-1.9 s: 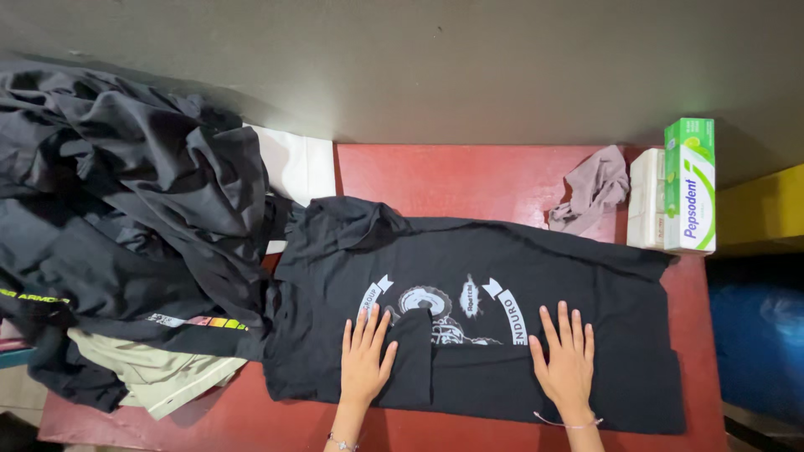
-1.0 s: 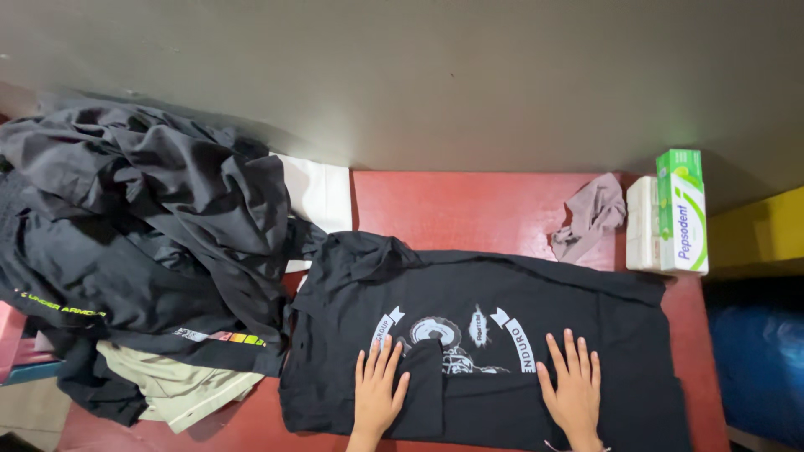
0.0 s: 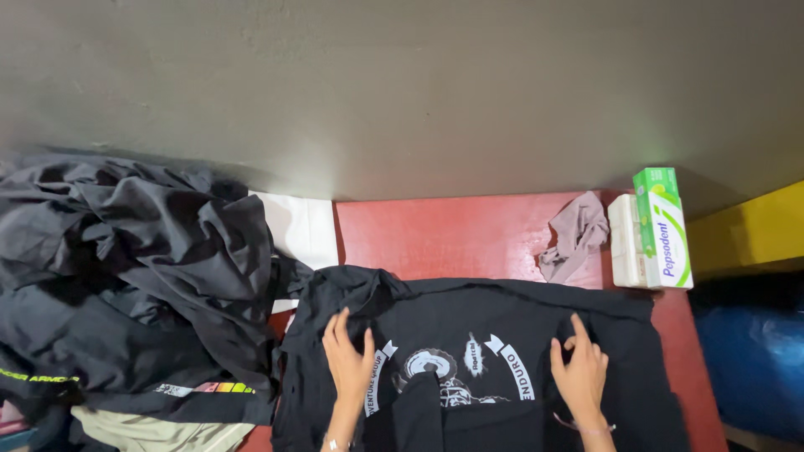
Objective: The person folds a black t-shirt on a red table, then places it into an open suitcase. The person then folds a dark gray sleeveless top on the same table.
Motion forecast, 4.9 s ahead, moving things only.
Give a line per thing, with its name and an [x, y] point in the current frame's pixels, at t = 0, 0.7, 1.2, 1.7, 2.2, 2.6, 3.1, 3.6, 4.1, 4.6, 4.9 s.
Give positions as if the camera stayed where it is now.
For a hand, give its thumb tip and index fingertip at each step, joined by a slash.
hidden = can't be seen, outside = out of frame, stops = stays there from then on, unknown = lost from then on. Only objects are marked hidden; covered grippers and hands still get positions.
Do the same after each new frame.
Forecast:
black t-shirt: [471, 367] [469, 370] [476, 371] [480, 382] [477, 393] [477, 397] [472, 397] [474, 401] [476, 401] stops
left hand: [367, 330]/[343, 309] [317, 331]/[328, 330] [351, 338]/[333, 338] [328, 381]/[318, 386] [340, 420]/[322, 412] [302, 363]/[289, 377] [341, 354]/[319, 337] [329, 354]/[310, 333] [290, 352]/[270, 352] [276, 343]/[276, 354] [268, 347]/[268, 336]
right hand: [554, 342]/[574, 315] [563, 317]/[575, 296] [610, 301]/[611, 289] [637, 351]/[672, 332] [641, 377]/[670, 357] [660, 375]/[692, 364] [656, 339]/[668, 343] [664, 331]/[671, 343] [664, 331]/[670, 346] [663, 340]/[675, 348] [664, 340]/[678, 347]

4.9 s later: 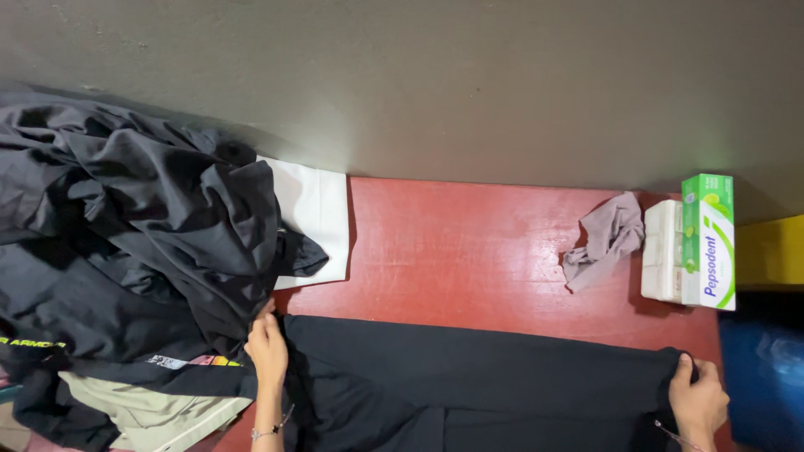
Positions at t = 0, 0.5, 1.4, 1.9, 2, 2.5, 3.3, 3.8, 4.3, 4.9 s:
left hand: [272, 315]/[273, 303] [281, 324]/[280, 313] [362, 343]/[347, 314] [445, 365]/[438, 330] [444, 364]/[436, 329] [443, 362]/[436, 327] [442, 362]/[436, 328] [449, 366]/[438, 328] [343, 349]/[332, 318] [315, 392]/[322, 381]
right hand: [682, 351]/[694, 359] [690, 354]/[701, 367] [691, 365]/[713, 372] [545, 360]/[554, 329] [618, 353]/[630, 333] [674, 341]/[691, 354] [599, 367]/[625, 338] [469, 375]/[484, 343] [591, 361]/[618, 337] [405, 439]/[402, 425]

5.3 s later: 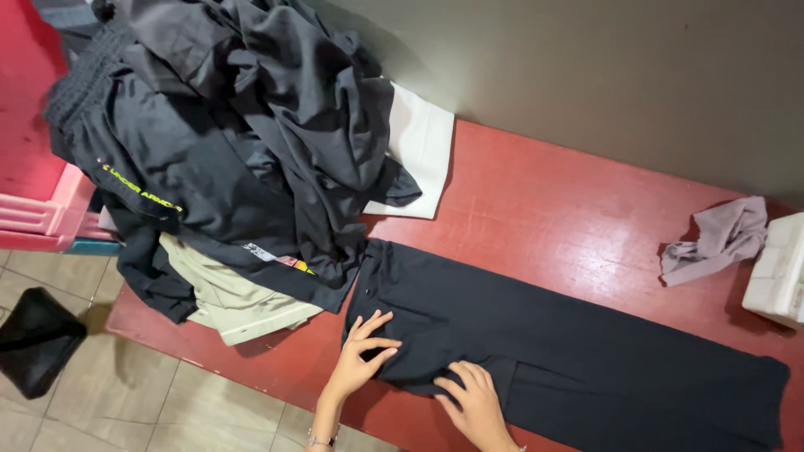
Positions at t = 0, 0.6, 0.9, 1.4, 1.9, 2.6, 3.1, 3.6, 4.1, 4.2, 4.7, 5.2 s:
left hand: [392, 352]/[399, 341] [397, 358]/[405, 347] [405, 343]/[411, 337] [396, 346]/[407, 319] [388, 292]/[392, 288] [402, 264]/[404, 243] [440, 307]/[442, 273] [423, 270]/[424, 257] [416, 267]/[417, 255] [417, 269]/[418, 252] [478, 333]/[484, 299] [478, 329]/[482, 292]
right hand: [437, 398]/[440, 378] [443, 392]/[446, 380] [401, 379]/[429, 369] [440, 379]/[439, 368] [472, 368]/[472, 362] [526, 326]/[533, 323] [531, 320]/[536, 317] [523, 316]/[528, 313] [521, 317]/[527, 316] [524, 318]/[530, 316] [525, 324]/[538, 318] [574, 381]/[612, 378]

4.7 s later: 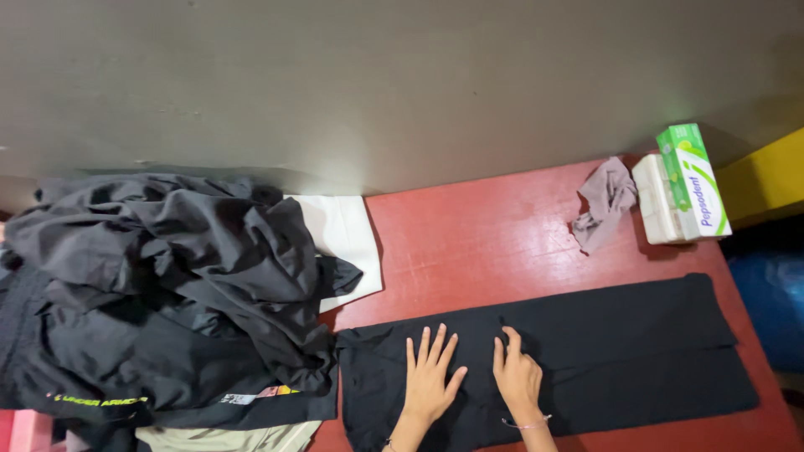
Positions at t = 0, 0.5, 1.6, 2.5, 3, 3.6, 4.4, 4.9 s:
black t-shirt: [538, 364] [530, 363] [494, 319] [474, 303] [478, 310] [485, 321] [473, 340] [479, 330]
left hand: [463, 370]/[454, 337] [461, 366]/[449, 330] [420, 382]/[391, 358] [450, 385]/[417, 380] [429, 409]/[404, 386] [404, 440]/[388, 415] outside outside
right hand: [499, 339]/[508, 328] [564, 369]/[591, 351] [504, 319]/[516, 284] [486, 288]/[483, 252] [481, 402]/[490, 380] outside outside outside

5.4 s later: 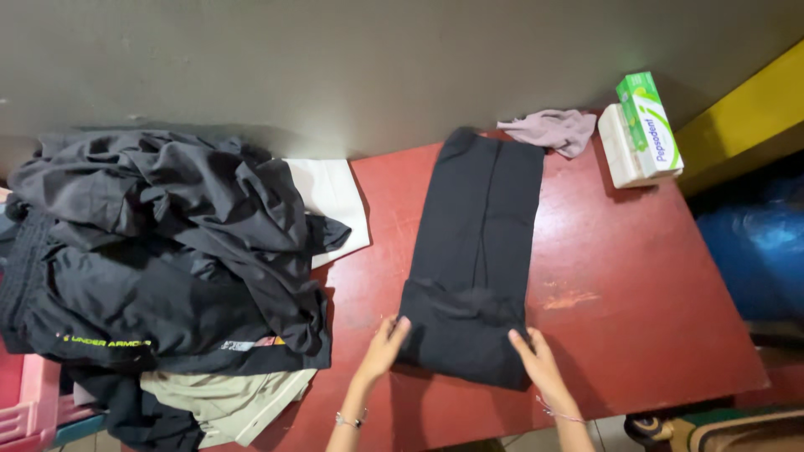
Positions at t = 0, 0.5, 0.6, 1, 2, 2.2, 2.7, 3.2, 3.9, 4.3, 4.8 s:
left hand: [399, 317]/[394, 309] [411, 327]/[403, 317] [414, 336]/[406, 325] [425, 357]/[411, 338] [417, 312]/[414, 316] [426, 309]/[420, 309] [421, 308]/[417, 309] [424, 348]/[412, 336] [472, 373]/[463, 335] [435, 345]/[432, 309] [411, 341]/[436, 315]
right hand: [515, 335]/[513, 328] [519, 336]/[528, 327] [521, 337]/[532, 327] [530, 349]/[540, 337] [541, 322]/[537, 321] [537, 321]/[536, 319] [539, 315]/[542, 315] [543, 351]/[550, 348] [480, 365]/[488, 334] [543, 366]/[532, 331] [554, 354]/[536, 328]

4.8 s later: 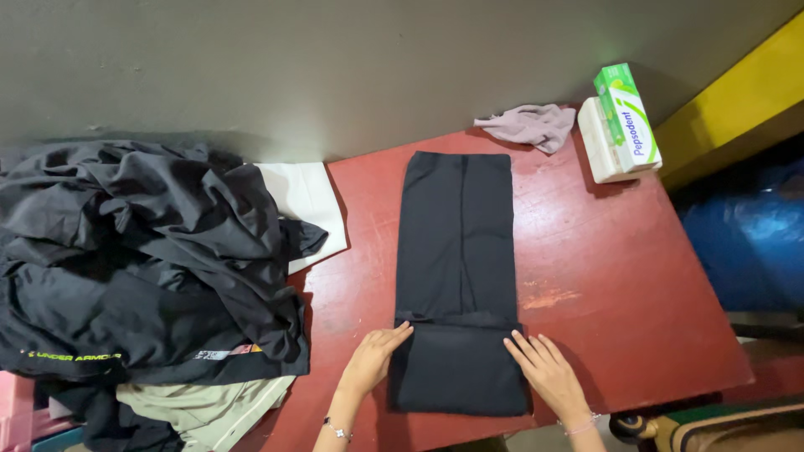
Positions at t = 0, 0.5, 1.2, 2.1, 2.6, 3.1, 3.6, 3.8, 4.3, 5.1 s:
black t-shirt: [457, 286] [463, 249] [461, 258] [454, 259] stops
left hand: [385, 353]/[410, 327] [403, 310]/[398, 305] [418, 300]/[409, 293] [406, 300]/[378, 288] [456, 296]/[448, 267] [442, 283]/[414, 257] [441, 282]/[414, 258] [443, 285]/[425, 258] [456, 291]/[441, 264] [456, 287]/[445, 258]
right hand: [529, 364]/[509, 338] [517, 310]/[526, 314] [521, 280]/[529, 286] [507, 277]/[520, 286] [451, 292]/[450, 262] [494, 266]/[496, 239] [496, 264]/[498, 238] [486, 268]/[490, 241] [478, 280]/[482, 250] [456, 284]/[454, 256]

